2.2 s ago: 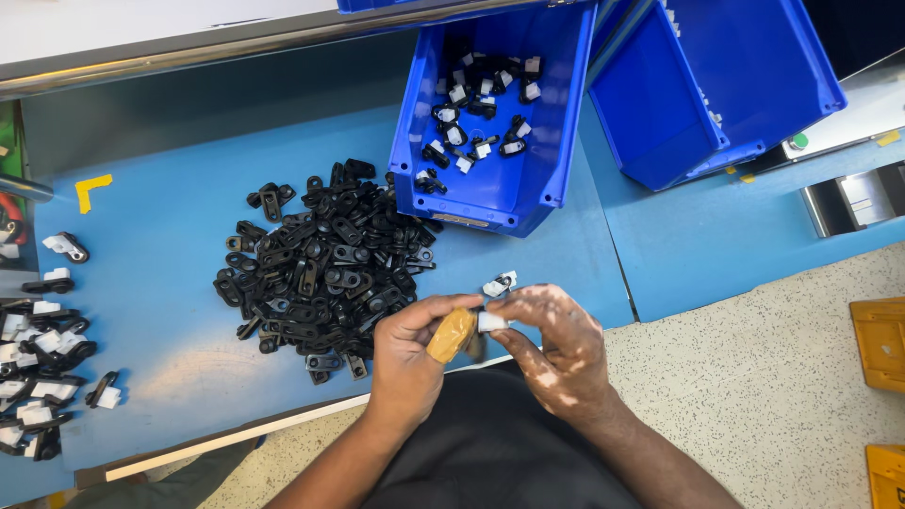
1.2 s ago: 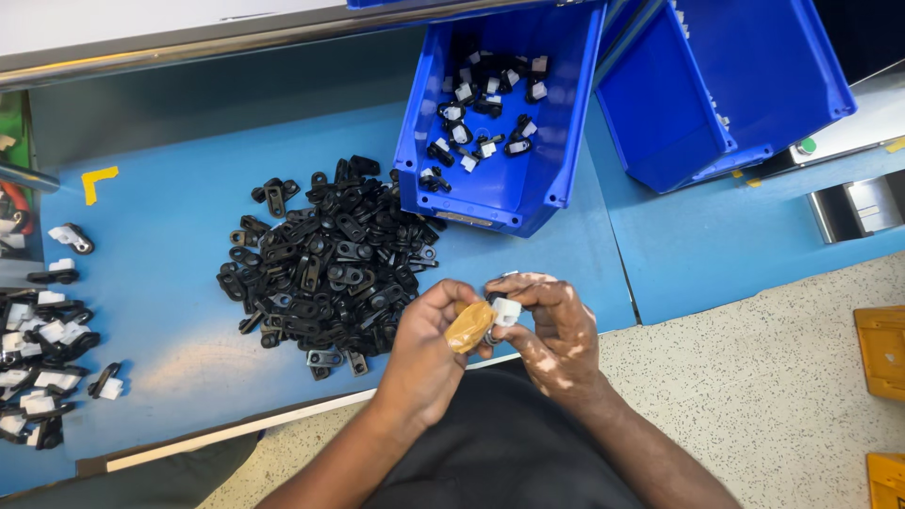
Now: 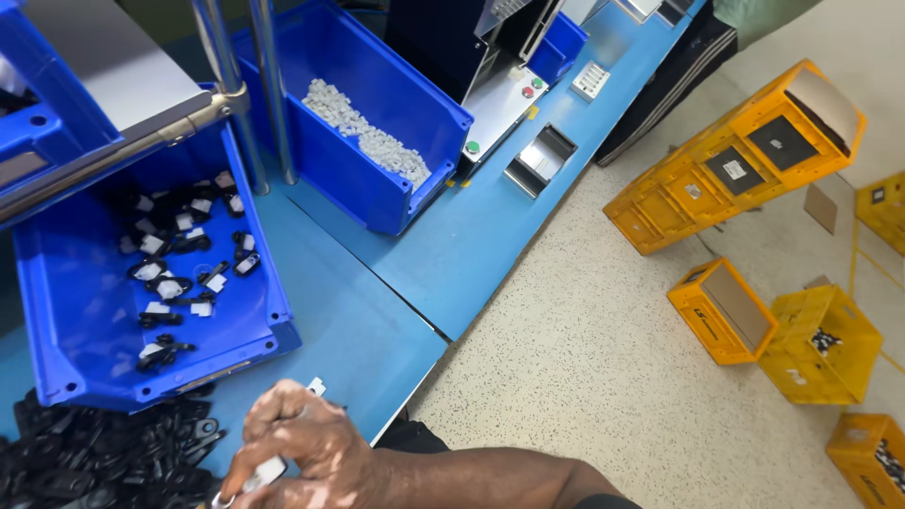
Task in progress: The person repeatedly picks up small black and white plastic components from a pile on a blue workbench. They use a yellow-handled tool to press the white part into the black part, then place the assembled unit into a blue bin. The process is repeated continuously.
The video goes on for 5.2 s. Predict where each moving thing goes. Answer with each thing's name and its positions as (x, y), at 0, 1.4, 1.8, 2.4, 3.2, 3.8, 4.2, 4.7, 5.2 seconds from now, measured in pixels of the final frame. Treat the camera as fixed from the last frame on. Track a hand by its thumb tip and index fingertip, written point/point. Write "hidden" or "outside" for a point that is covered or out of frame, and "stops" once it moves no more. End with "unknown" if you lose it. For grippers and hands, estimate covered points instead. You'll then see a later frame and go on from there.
black and white clip assembly: (266, 472) hidden hidden (95, 296) hidden hidden hidden hidden hidden
white plastic clip: (340, 397) (340, 397) (340, 397) (340, 397) (324, 410) (310, 446) (313, 447) (310, 438) (313, 439)
black plastic link: hidden hidden hidden outside (235, 472) (254, 491) (259, 503) (233, 462) (235, 469)
left hand: (257, 486)/(233, 468) (244, 485)/(225, 461) outside outside (244, 490)/(226, 461) (236, 483)/(252, 475) (240, 496)/(238, 469) (243, 491)/(216, 454) (241, 500)/(212, 476)
right hand: (243, 501)/(236, 484) outside unknown

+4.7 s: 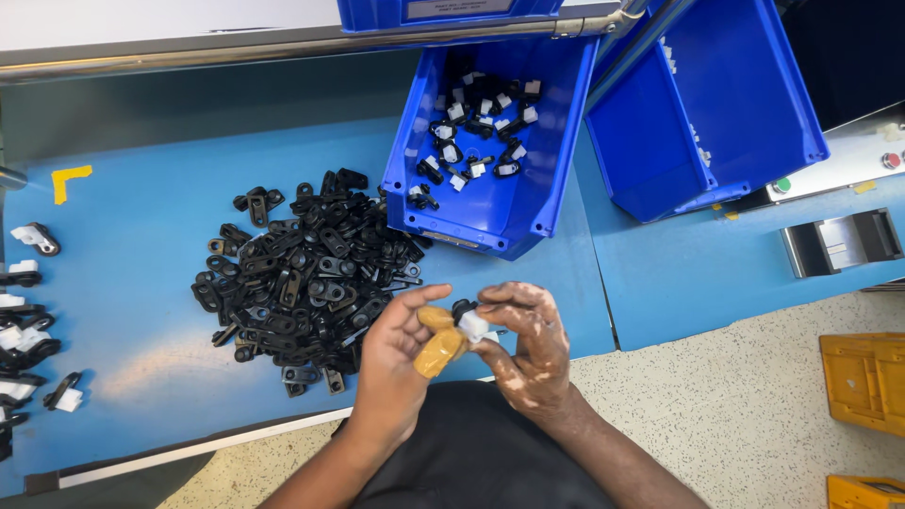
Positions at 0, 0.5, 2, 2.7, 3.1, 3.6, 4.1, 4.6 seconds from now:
white plastic clip: (474, 325) (479, 328) (458, 381) (516, 104) hidden hidden hidden hidden
black plastic link: (462, 310) (464, 317) (461, 355) hidden hidden hidden hidden hidden
white plastic clip: (489, 337) (489, 337) (489, 337) (489, 337) (495, 333) (500, 309) (484, 320) (471, 336)
black plastic link: hidden hidden hidden hidden (417, 278) (440, 321) (408, 307) (405, 317)
left hand: (456, 336)/(448, 294) (453, 342)/(444, 309) (442, 341)/(439, 318) (411, 363)/(410, 339) (411, 301)/(414, 282) (428, 339)/(430, 294) (414, 297)/(431, 270) (429, 267)/(436, 258)
right hand: (466, 343)/(484, 313) (469, 342)/(490, 313) (443, 388)/(487, 356) (502, 279)/(535, 244) (495, 340)/(500, 323) (492, 323)/(491, 301) (488, 334)/(481, 312) (488, 355)/(476, 342)

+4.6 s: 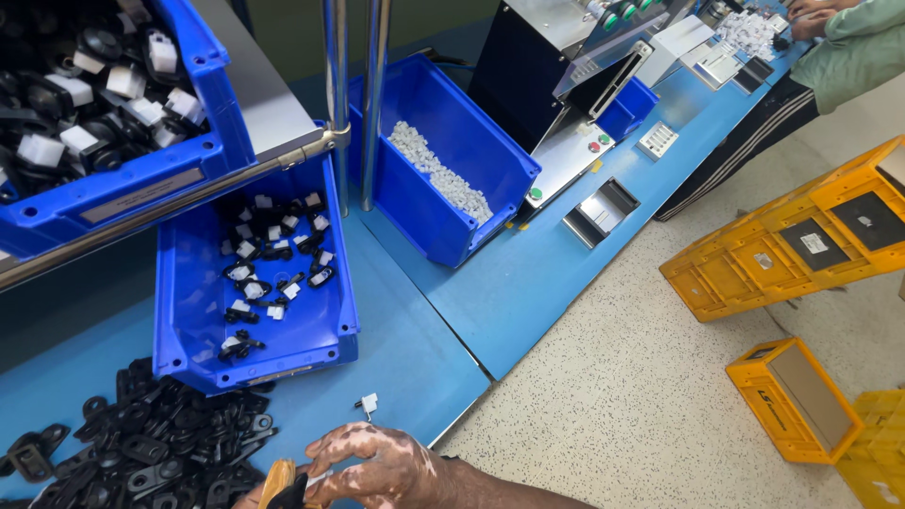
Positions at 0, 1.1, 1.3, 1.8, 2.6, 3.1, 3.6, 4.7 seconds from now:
white plastic clip: (317, 488) (322, 489) (327, 476) (322, 508) outside outside outside outside
black plastic link: (294, 492) hidden hidden (311, 488) outside outside (313, 491) (304, 500)
left hand: (297, 427)/(304, 412) outside/(294, 493) outside/(295, 482) (312, 504)/(300, 483) outside outside outside/(283, 497) (286, 486)/(282, 465)
right hand: (337, 496)/(322, 491) (334, 495)/(324, 470) (333, 497)/(325, 462) outside/(316, 489) outside/(289, 505) outside outside outside/(318, 461)

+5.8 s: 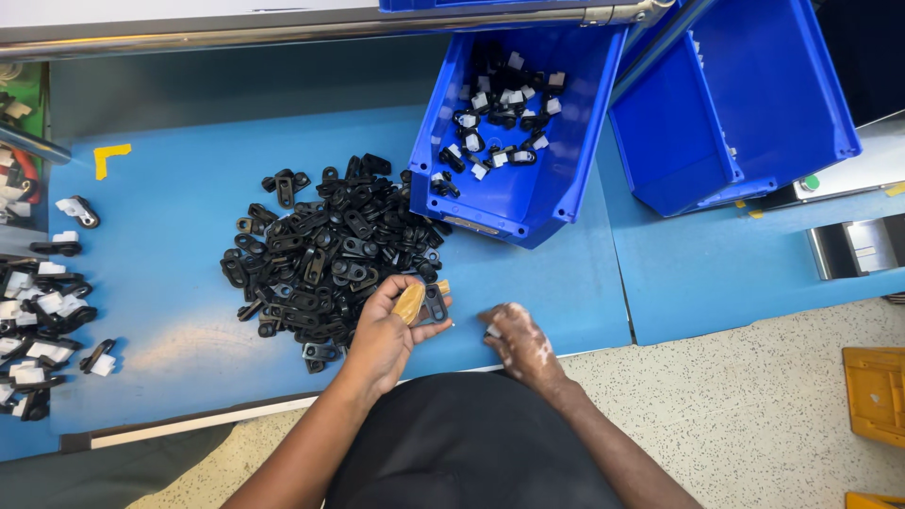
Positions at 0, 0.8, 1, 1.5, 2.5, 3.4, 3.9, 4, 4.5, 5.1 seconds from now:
white plastic clip: (495, 329) (482, 319) (481, 320) (490, 298) (487, 315) (473, 322) (477, 315) (479, 322) (460, 318) (397, 325)
black plastic link: (433, 304) (464, 322) (461, 325) (479, 304) hidden (465, 345) (465, 300) (466, 304) (448, 307) (381, 341)
left hand: (418, 316)/(424, 285) (452, 310)/(467, 320) (451, 311)/(465, 321) (472, 324)/(476, 289) (464, 337)/(471, 304) (462, 329)/(458, 302) (455, 324)/(447, 290) (457, 326)/(446, 299) (435, 329)/(421, 302) (374, 312)/(367, 291)
right hand: (482, 339)/(481, 320) (491, 327)/(485, 319) (491, 328)/(485, 318) (490, 313)/(496, 291) (484, 332)/(489, 305) (479, 331)/(481, 309) (469, 338)/(488, 304) (469, 337)/(489, 307) (452, 334)/(469, 303) (408, 338)/(412, 294)

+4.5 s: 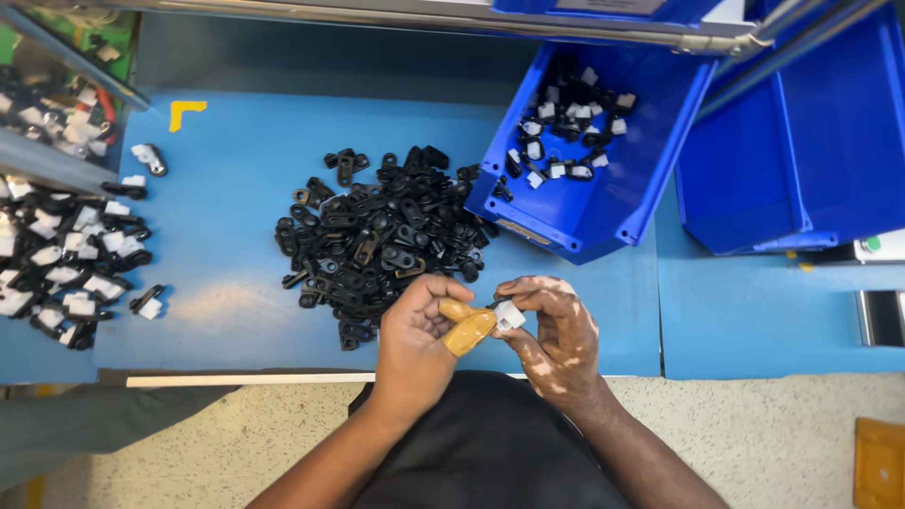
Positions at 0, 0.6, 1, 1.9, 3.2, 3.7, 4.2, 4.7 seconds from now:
white plastic clip: (509, 315) (449, 312) (461, 312) (504, 356) hidden hidden hidden hidden
black plastic link: (499, 303) (430, 325) (438, 314) (513, 319) hidden hidden hidden hidden
blue bin of assembled clips: (583, 148) (583, 148) (583, 148) (583, 148) (583, 148) (574, 115) (504, 119) (504, 119)
pile of black plastic links: (385, 240) (385, 240) (385, 240) (385, 240) (385, 240) (385, 240) (385, 240) (358, 229)
left hand: (482, 323)/(472, 293) (430, 295)/(425, 273) (425, 301)/(420, 277) (493, 318)/(499, 287) (331, 266)/(346, 262) (282, 282)/(291, 276) (409, 363)/(354, 286) (411, 289)/(370, 230)
right hand: (497, 331)/(524, 302) (454, 327)/(468, 284) (443, 321)/(457, 298) (479, 362)/(522, 333) (580, 239)/(652, 210) (611, 138)/(640, 127) (465, 318)/(512, 252) (425, 286)/(420, 227)

